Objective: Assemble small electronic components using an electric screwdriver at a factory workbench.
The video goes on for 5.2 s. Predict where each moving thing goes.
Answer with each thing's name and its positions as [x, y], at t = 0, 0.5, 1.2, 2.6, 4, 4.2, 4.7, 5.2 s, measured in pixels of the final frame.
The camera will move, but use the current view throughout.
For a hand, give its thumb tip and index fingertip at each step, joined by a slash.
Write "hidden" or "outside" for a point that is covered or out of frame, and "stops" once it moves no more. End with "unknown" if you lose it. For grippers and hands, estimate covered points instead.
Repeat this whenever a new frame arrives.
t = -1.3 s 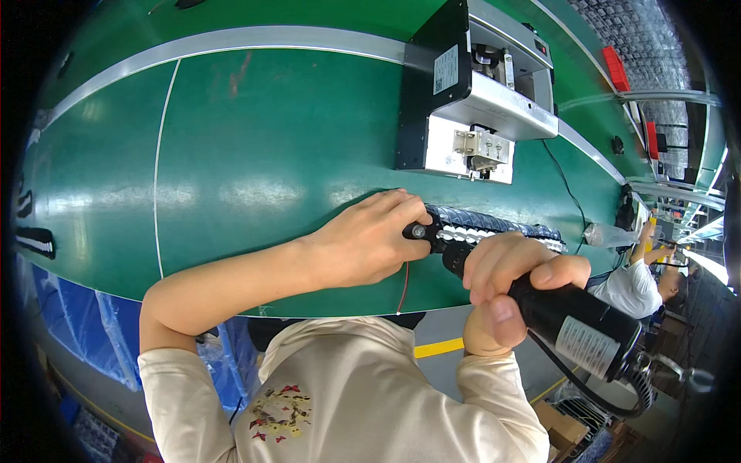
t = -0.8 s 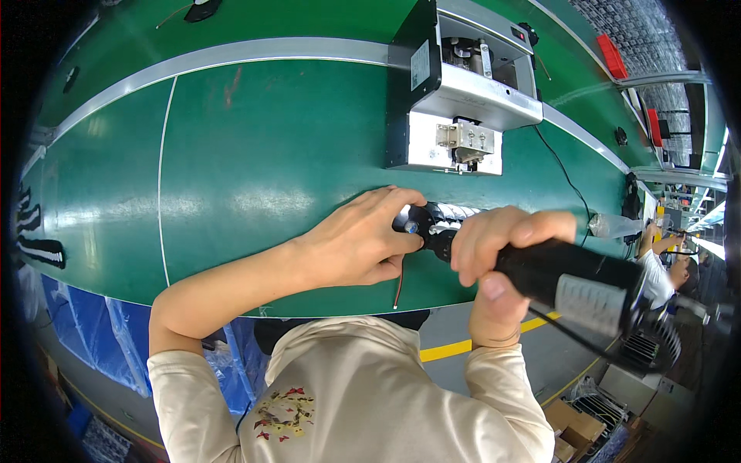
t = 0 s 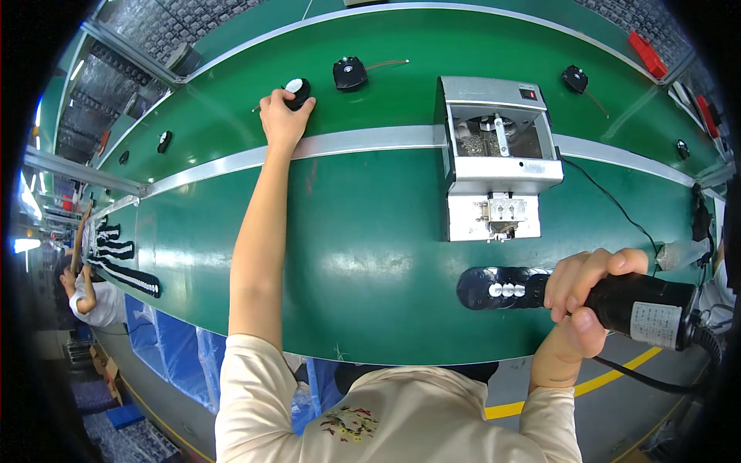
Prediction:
black electric screwdriver: [619, 303] [629, 305] [629, 304] [605, 208] [604, 195] [588, 237] [558, 281] [546, 297]
small black speaker module with red wire: [296, 94] [343, 194] [470, 294] [449, 291] [448, 291] [443, 291] [444, 289] [436, 292]
left hand: [305, 102]/[290, 97] [310, 164]/[314, 177] [454, 313]/[463, 305] stops
right hand: [576, 317]/[620, 257] [587, 316]/[625, 255] [578, 317]/[617, 246] [562, 205]/[579, 133] [567, 191]/[585, 118] [559, 233]/[584, 157] [502, 285]/[542, 237] [501, 299]/[540, 245]

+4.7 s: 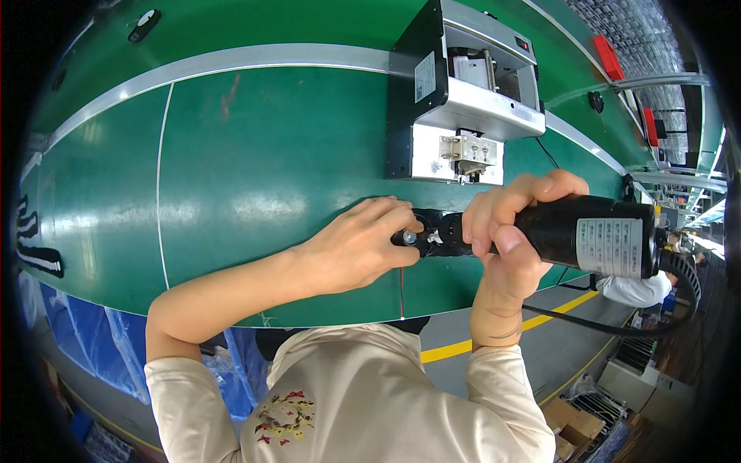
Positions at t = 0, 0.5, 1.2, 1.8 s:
black electric screwdriver: [562, 234] [554, 250] [593, 221] [539, 276]
right hand: [496, 233]/[544, 185] [498, 249]/[550, 193] [571, 213]/[613, 157] [503, 283]/[550, 238]

